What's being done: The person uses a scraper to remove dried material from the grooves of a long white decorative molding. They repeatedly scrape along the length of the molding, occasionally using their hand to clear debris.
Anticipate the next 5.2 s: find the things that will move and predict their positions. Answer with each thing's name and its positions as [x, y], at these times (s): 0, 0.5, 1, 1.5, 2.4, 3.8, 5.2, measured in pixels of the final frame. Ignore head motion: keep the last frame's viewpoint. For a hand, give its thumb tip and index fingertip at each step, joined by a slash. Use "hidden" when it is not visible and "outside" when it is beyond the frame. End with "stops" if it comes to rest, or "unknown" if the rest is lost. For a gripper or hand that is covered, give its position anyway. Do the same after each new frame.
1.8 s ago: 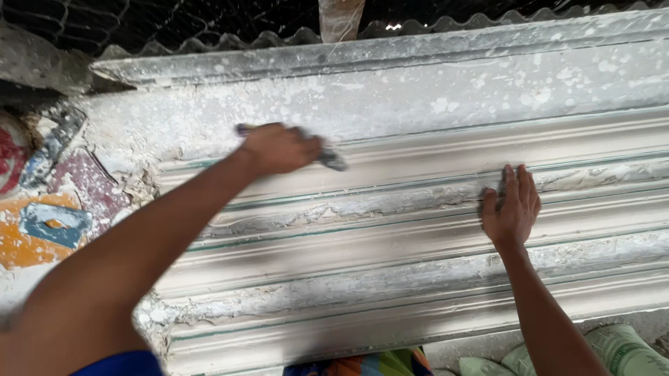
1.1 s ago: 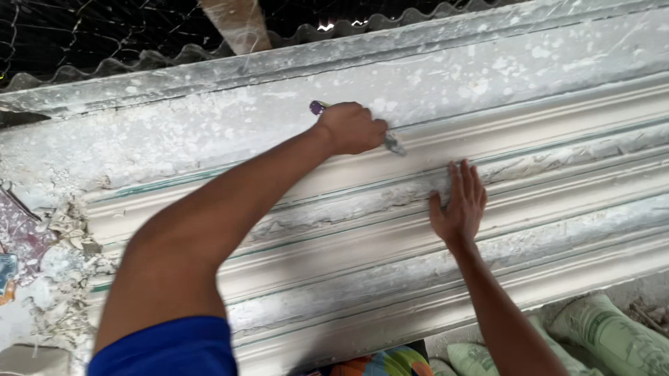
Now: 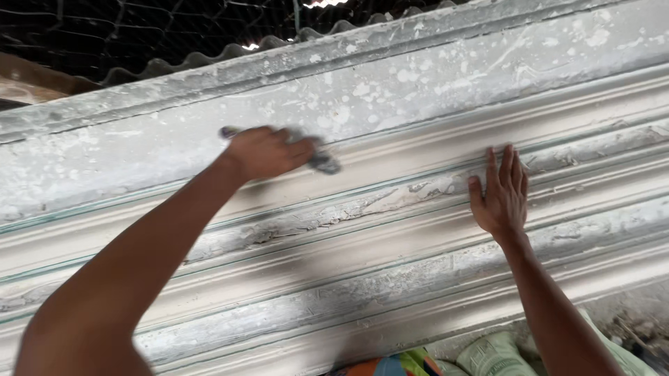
metal scraper with purple handle: [287, 149] [345, 139] [411, 126] [484, 104] [434, 122] [623, 84] outside
left hand: [294, 155]/[307, 150] [349, 139]/[361, 137] [413, 135]/[422, 124] [479, 111]/[494, 108] [434, 124]/[450, 120] [618, 99]/[639, 79] outside
right hand: [470, 179]/[490, 150] [473, 179]/[492, 149] [616, 145]/[635, 113] [659, 141]/outside [664, 139]/outside outside outside

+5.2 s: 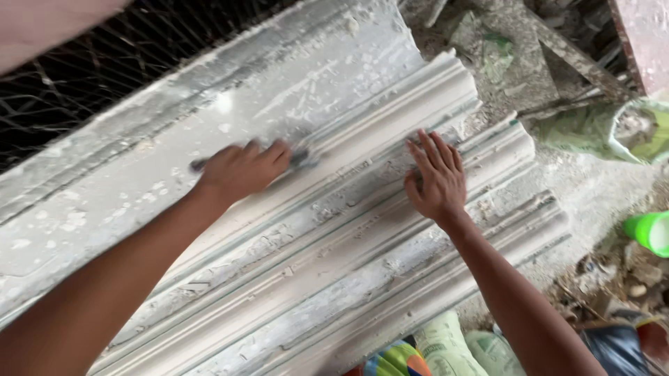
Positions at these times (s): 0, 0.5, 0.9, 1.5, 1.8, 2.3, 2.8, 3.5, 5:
metal scraper with purple handle: [263, 162] [340, 109] [420, 62] [293, 233] [305, 225] [390, 152] [374, 173] [455, 123] outside
left hand: [273, 157]/[279, 153] [351, 108]/[353, 109] [432, 60]/[426, 71] [299, 235]/[300, 228] [304, 254]/[299, 213] [389, 180]/[395, 163] [375, 200]/[377, 183] [459, 147]/[460, 135] outside
right hand: [408, 173]/[406, 143] [411, 175]/[407, 141] [413, 178]/[409, 141] [414, 174]/[412, 143] [419, 175]/[418, 154] [418, 184]/[418, 187] [418, 190]/[423, 199] [411, 186]/[417, 187] [259, 342]/[244, 332]

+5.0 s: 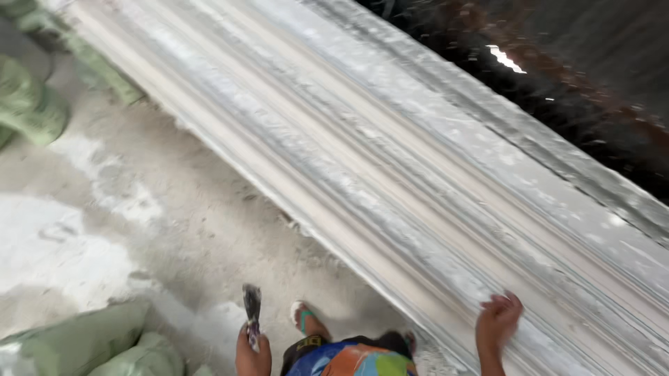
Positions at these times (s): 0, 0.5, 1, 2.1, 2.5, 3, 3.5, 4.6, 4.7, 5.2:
metal scraper with purple handle: [253, 319] [215, 227] [192, 109] outside outside [213, 74] [195, 10] [248, 33] [264, 51] [288, 70]
left hand: [262, 333]/[246, 325] [222, 242]/[211, 230] [191, 118]/[187, 112] outside outside [200, 80]/[212, 74] [182, 14]/[192, 15] [236, 33]/[247, 37] [256, 49]/[268, 54] [276, 72]/[280, 76]
right hand: [498, 308]/[508, 294] [334, 191]/[330, 192] [271, 91]/[271, 84] [289, 58]/[299, 52] [287, 53]/[296, 46] [286, 85]/[301, 80] [297, 112]/[324, 129] [300, 129]/[337, 138] [314, 143]/[354, 154] [321, 145]/[359, 154]

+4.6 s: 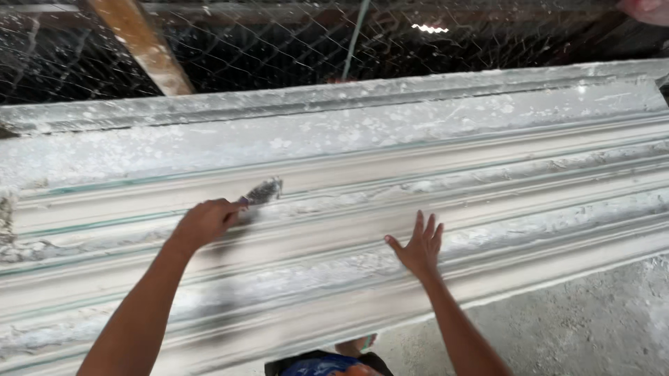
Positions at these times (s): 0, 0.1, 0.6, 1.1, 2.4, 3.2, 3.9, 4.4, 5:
metal scraper with purple handle: [244, 203] [278, 203] [306, 195] [377, 188] [542, 158] [605, 145] [582, 191] [536, 288] outside
left hand: [235, 216]/[243, 207] [272, 211]/[280, 201] [301, 209]/[302, 206] [371, 200]/[379, 194] [538, 169]/[538, 161] [603, 153]/[602, 148] [588, 208]/[590, 196] [550, 298]/[530, 290] outside
right hand: [387, 237]/[420, 213] [411, 236]/[445, 212] [416, 231]/[447, 207] [420, 229]/[453, 205] [555, 194]/[578, 172] [604, 193]/[609, 178] [653, 158]/[658, 142] [639, 203]/[635, 191] [490, 280]/[474, 266]

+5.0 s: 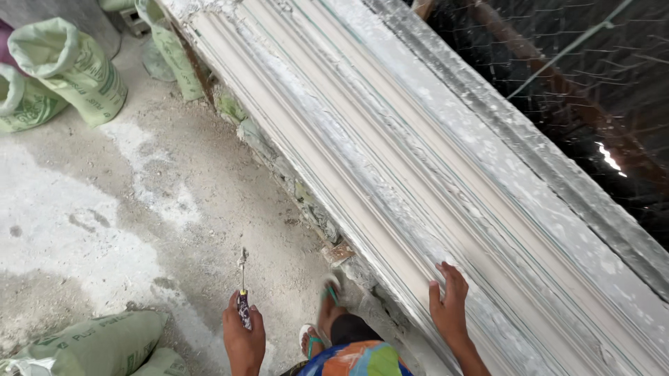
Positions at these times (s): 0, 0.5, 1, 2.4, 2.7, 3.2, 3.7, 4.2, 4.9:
metal scraper with purple handle: [243, 291] [249, 221] [220, 88] [231, 109] [222, 108] [231, 120] [248, 126] [237, 111] [237, 109]
left hand: [253, 308]/[235, 293] [252, 233]/[248, 221] [225, 107]/[218, 89] [232, 132]/[231, 107] [224, 131]/[220, 104] [234, 142]/[229, 116] [249, 148]/[250, 125] [237, 137]/[236, 110] [240, 124]/[239, 110]
right hand: [434, 283]/[436, 266] [341, 172]/[340, 160] [272, 105]/[273, 91] [253, 92]/[258, 79] [257, 94]/[259, 80] [262, 91]/[260, 83] [266, 89]/[264, 84] [268, 88]/[270, 81] [268, 91]/[271, 82]

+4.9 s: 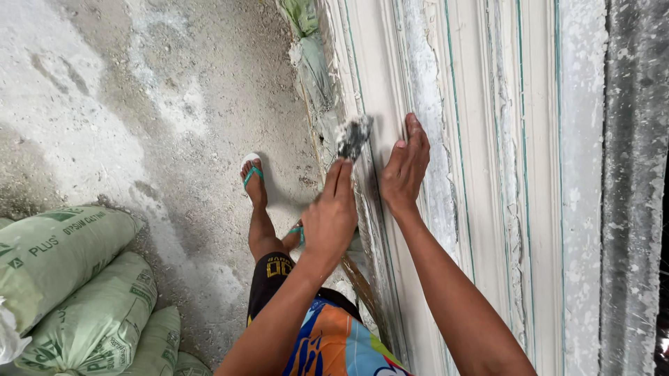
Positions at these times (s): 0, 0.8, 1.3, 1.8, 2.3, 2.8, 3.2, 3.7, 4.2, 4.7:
metal scraper with purple handle: [346, 160] [344, 138] [347, 126] [355, 143] [328, 32] [324, 2] outside outside outside [285, 65]
left hand: [340, 190]/[347, 163] [347, 165]/[348, 139] [350, 153]/[350, 126] [352, 170]/[355, 147] [325, 65]/[329, 35] [318, 36]/[323, 11] outside [313, 19]/outside outside [262, 70]/[290, 65]
right hand: [403, 141]/[411, 116] [395, 141]/[408, 117] [395, 143]/[410, 117] [394, 144]/[411, 118] [389, 146]/[408, 120] [387, 139]/[409, 111] [389, 133]/[412, 108] [392, 134]/[416, 110] [391, 130]/[416, 106] [413, 139]/[431, 124]

